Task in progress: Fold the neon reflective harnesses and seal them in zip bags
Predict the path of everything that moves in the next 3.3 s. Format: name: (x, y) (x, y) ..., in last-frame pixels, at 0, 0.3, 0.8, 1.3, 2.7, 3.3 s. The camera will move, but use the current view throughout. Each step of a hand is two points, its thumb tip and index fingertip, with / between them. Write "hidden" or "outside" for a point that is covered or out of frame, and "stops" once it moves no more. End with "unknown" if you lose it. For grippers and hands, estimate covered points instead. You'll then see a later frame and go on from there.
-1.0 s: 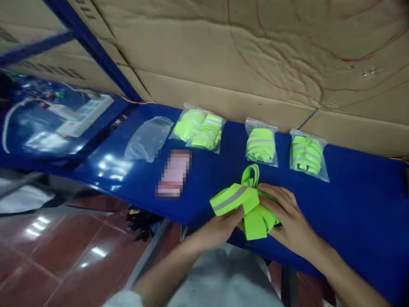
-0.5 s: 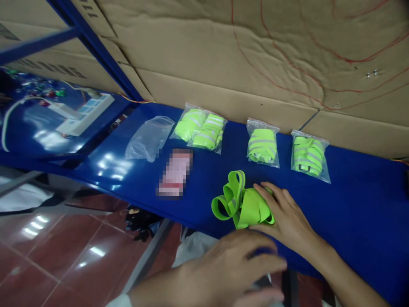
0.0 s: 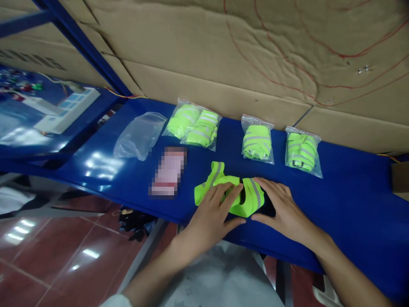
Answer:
neon reflective harness with black buckle: (231, 192) (231, 193) (244, 200) (245, 197) (245, 192) (246, 190)
left hand: (245, 220)/(242, 186) (241, 211)/(237, 177) (222, 199)/(231, 182) (214, 204)/(236, 195) (251, 205)/(253, 193) (252, 204)/(253, 196)
right hand: (253, 216)/(255, 181) (251, 211)/(251, 183) (277, 198)/(266, 195) (255, 219)/(250, 204) (260, 205)/(256, 188) (258, 209)/(263, 186)

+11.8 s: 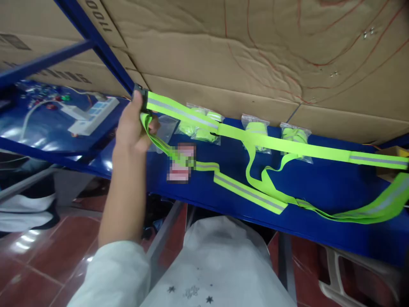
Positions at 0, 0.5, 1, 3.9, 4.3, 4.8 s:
neon reflective harness with black buckle: (268, 162) (250, 160) (248, 168) (280, 175) (281, 191) (279, 193)
left hand: (125, 87)/(148, 104) (133, 55)/(159, 78) (129, 22)/(147, 42) (201, 110)/(185, 51) (271, 172)/(283, 141) (271, 172)/(283, 145)

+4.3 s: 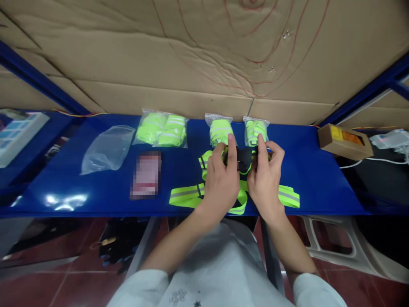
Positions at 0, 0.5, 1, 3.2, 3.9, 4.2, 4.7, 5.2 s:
neon reflective harness with black buckle: (242, 181) (241, 182) (235, 182) (226, 195) (226, 166) (227, 157) (239, 153) (240, 160)
left hand: (232, 165)/(232, 134) (234, 164)/(235, 138) (224, 174)/(225, 148) (156, 170)/(151, 160) (192, 138)/(187, 130) (185, 128)/(175, 118) (158, 113)/(167, 87) (147, 131)/(132, 106)
right hand: (259, 162)/(260, 133) (254, 162)/(264, 135) (241, 184)/(237, 167) (308, 173)/(306, 167) (276, 144)/(276, 138) (288, 133)/(293, 124) (336, 110)/(325, 115) (329, 121)/(328, 121)

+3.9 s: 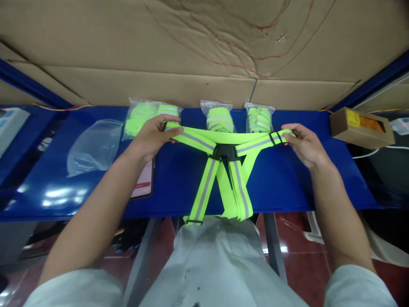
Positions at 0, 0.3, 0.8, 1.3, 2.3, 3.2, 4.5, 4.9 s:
neon reflective harness with black buckle: (226, 162) (227, 153) (241, 151) (241, 160) (226, 157) (224, 185) stops
left hand: (185, 132)/(180, 122) (175, 121)/(162, 109) (119, 104)/(138, 64) (117, 130)/(93, 95) (183, 118)/(166, 100) (207, 161)/(218, 151) (207, 160)/(214, 150) (211, 163)/(219, 154)
right hand: (283, 135)/(284, 128) (299, 122)/(305, 110) (371, 89)/(354, 98) (359, 105)/(358, 105) (272, 123)/(280, 118) (235, 160)/(232, 150) (253, 162)/(247, 154) (237, 168)/(231, 159)

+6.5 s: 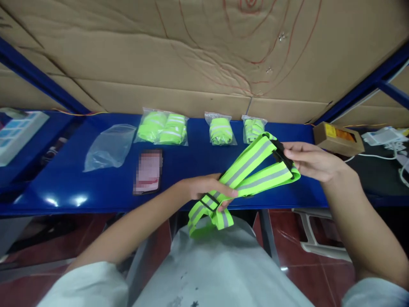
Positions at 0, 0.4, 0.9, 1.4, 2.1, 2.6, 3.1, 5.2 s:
neon reflective harness with black buckle: (246, 177) (254, 159) (243, 179) (248, 185) (247, 190) (252, 185) (248, 196) (301, 168)
left hand: (239, 199)/(226, 203) (240, 183)/(245, 181) (249, 185)/(240, 186) (258, 196)/(251, 196) (259, 199)/(256, 197) (268, 192)/(260, 193) (267, 189)/(259, 191) (289, 200)/(288, 127)
right hand: (282, 152)/(273, 151) (327, 123)/(311, 127) (284, 159)/(286, 154) (279, 156)/(277, 150) (263, 171)/(265, 160) (272, 158)/(268, 153) (263, 183)/(251, 167) (340, 117)/(336, 147)

